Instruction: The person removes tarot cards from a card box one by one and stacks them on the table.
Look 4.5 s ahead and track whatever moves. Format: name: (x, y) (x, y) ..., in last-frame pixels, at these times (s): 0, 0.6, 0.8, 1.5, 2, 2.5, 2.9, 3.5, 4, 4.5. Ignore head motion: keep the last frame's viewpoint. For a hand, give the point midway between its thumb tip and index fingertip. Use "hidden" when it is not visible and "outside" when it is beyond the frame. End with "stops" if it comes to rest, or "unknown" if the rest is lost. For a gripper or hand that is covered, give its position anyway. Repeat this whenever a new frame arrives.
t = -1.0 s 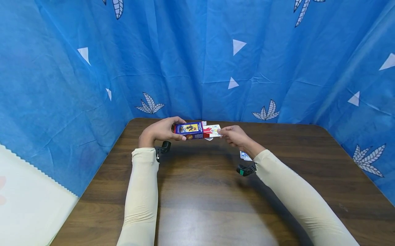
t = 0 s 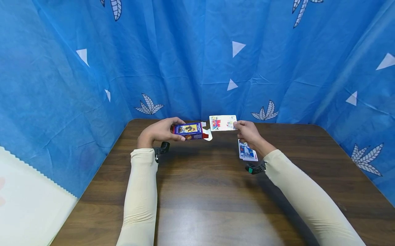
tarot card with red-robed figure: (223, 123) (240, 129) (244, 132) (249, 141) (247, 148) (248, 149) stops
right hand: (234, 125) (246, 119) (248, 120) (254, 131) (251, 137) (252, 138) (251, 140) (250, 143) (247, 140) (213, 132)

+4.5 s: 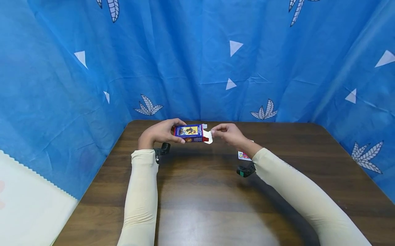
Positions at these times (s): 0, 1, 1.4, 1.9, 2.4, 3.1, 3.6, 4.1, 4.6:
tarot card with orange wheel: hidden (203, 134) (204, 133) (216, 129) (239, 132) (246, 145) (245, 148) stops
right hand: (212, 132) (206, 140) (213, 139) (230, 130) (246, 123) (252, 135) (250, 140) (245, 134) (207, 136)

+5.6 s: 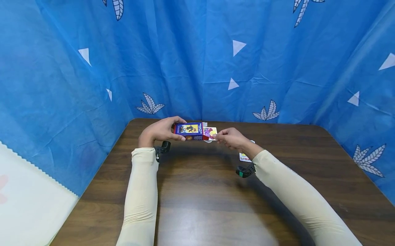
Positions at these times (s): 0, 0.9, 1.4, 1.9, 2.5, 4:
tarot card with purple angel and sun: (209, 133) (229, 135) (248, 143) (247, 149) (246, 155) (246, 155)
right hand: (215, 139) (236, 126) (253, 133) (252, 140) (224, 133) (217, 139)

